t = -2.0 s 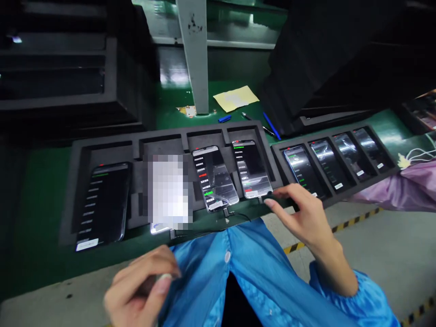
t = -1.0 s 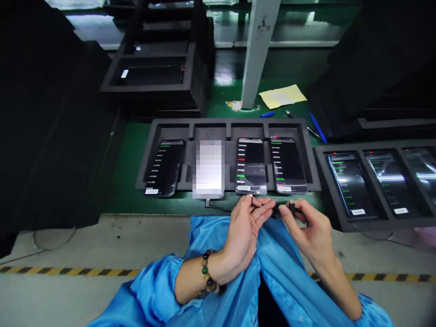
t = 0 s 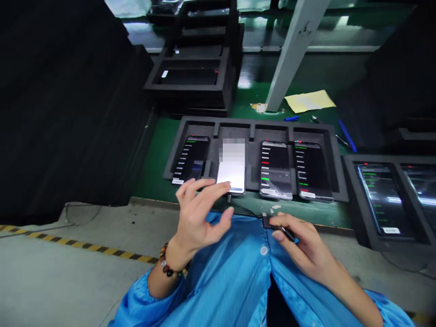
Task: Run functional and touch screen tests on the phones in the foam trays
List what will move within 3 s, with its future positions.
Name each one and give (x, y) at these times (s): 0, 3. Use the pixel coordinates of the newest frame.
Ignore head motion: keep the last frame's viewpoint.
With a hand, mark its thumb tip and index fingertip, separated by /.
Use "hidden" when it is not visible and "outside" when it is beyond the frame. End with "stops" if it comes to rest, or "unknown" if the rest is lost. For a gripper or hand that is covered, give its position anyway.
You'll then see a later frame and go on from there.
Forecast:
short black USB adapter cable: (274, 226) (203, 200)
short black USB adapter cable: (288, 234) (292, 99)
left hand: (226, 206)/(229, 187) (177, 129)/(190, 133)
right hand: (270, 233)/(263, 228) (288, 104)/(290, 101)

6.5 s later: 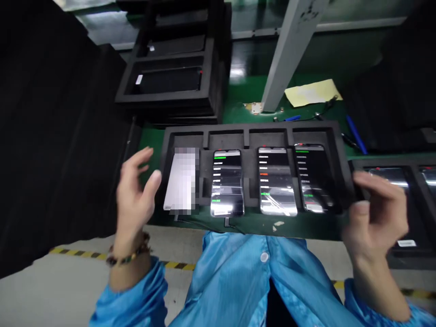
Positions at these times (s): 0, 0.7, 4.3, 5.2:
blue pen: (356, 134) (356, 134) (356, 134) (367, 139)
short black USB adapter cable: (236, 228) (241, 228) (325, 112) (313, 113)
left hand: (158, 176)/(156, 157) (232, 221)/(238, 222) (154, 186)/(161, 168) (160, 186)/(168, 170)

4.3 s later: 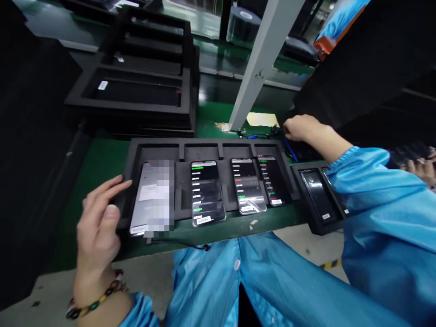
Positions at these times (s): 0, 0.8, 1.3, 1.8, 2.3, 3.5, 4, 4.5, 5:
blue pen: (290, 150) (300, 152) (264, 212) (199, 216) (194, 219) (195, 217) (292, 137) (278, 135) (278, 135)
left hand: (121, 203)/(131, 181) (128, 203)/(138, 185) (108, 210)/(132, 189) (112, 211)/(135, 192) (113, 211)/(137, 193) (115, 208)/(138, 192) (120, 207)/(139, 192) (166, 197)/(142, 172) (125, 249)/(137, 252)
right hand: (288, 134)/(290, 131) (284, 138)/(287, 140) (225, 201)/(215, 195) (155, 226)/(175, 230) (149, 231)/(169, 234) (150, 231)/(172, 232) (288, 128)/(288, 128) unknown

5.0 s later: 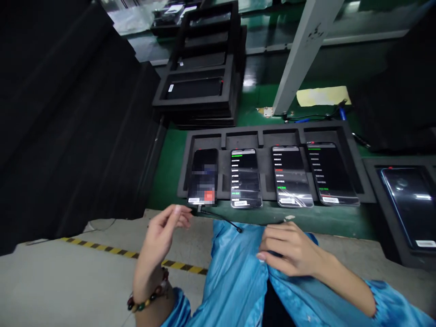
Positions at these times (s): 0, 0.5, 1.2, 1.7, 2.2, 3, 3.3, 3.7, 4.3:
short black USB adapter cable: (218, 216) (225, 215) (229, 219) (225, 222) (227, 220) (239, 230) (296, 152) (301, 118) (303, 118)
left hand: (181, 206)/(188, 211) (206, 206)/(215, 206) (200, 204)/(207, 206) (200, 204)/(203, 209) (202, 202)/(205, 208) (234, 215)/(237, 227) (274, 160)/(279, 157) (214, 179)/(227, 170) (192, 193)/(179, 168)
right hand: (259, 252)/(265, 256) (258, 247)/(262, 244) (264, 255)/(273, 253) (259, 254)/(270, 249) (260, 251)/(270, 249) (274, 261)/(268, 255) (357, 152)/(330, 148) (323, 108)/(321, 108) (360, 205)/(379, 174)

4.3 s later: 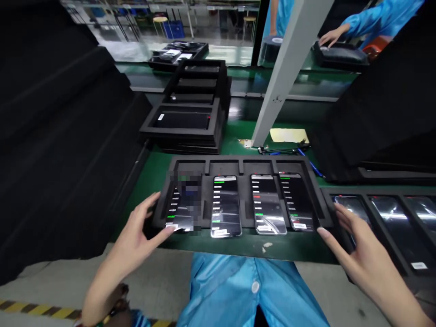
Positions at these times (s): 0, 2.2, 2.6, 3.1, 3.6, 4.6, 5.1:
black foam tray with four slots: (245, 193) (234, 200) (238, 192) stops
smartphone with white label: (183, 203) (175, 195) (182, 191) stops
smartphone with white label: (225, 206) (217, 195) (220, 189) stops
smartphone with wrinkled screen film: (268, 204) (254, 194) (257, 188) stops
smartphone with red sticker: (298, 202) (288, 193) (288, 186) stops
left hand: (172, 221)/(160, 194) (149, 206)/(149, 201) (173, 195)/(168, 179) (178, 197)/(181, 184) (176, 198)/(182, 190) unknown
right hand: (324, 231)/(334, 203) (313, 199)/(312, 196) (289, 195)/(285, 180) (264, 206)/(256, 190) (264, 205)/(256, 190) (318, 232)/(302, 219) (308, 226)/(295, 208)

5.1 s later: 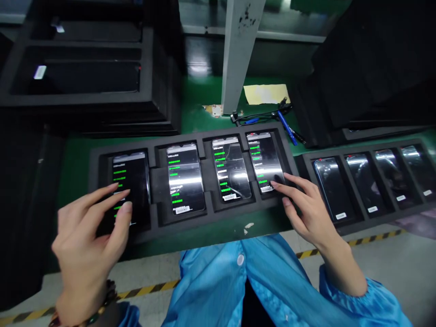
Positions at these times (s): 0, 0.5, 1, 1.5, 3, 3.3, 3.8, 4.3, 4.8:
left hand: (134, 208)/(128, 192) (109, 208)/(89, 190) (124, 217)/(91, 195) (123, 193)/(113, 173) (112, 209)/(117, 184) (113, 229)/(117, 203) (113, 246)/(119, 228) (133, 240)/(143, 227) (133, 241)/(142, 225)
right hand: (287, 203)/(274, 188) (250, 212)/(232, 198) (222, 218)/(199, 205) (265, 155)/(253, 139) (190, 199)/(167, 191) (192, 219)/(169, 214) (196, 231)/(168, 230) (218, 222)/(190, 216) (200, 229)/(174, 223)

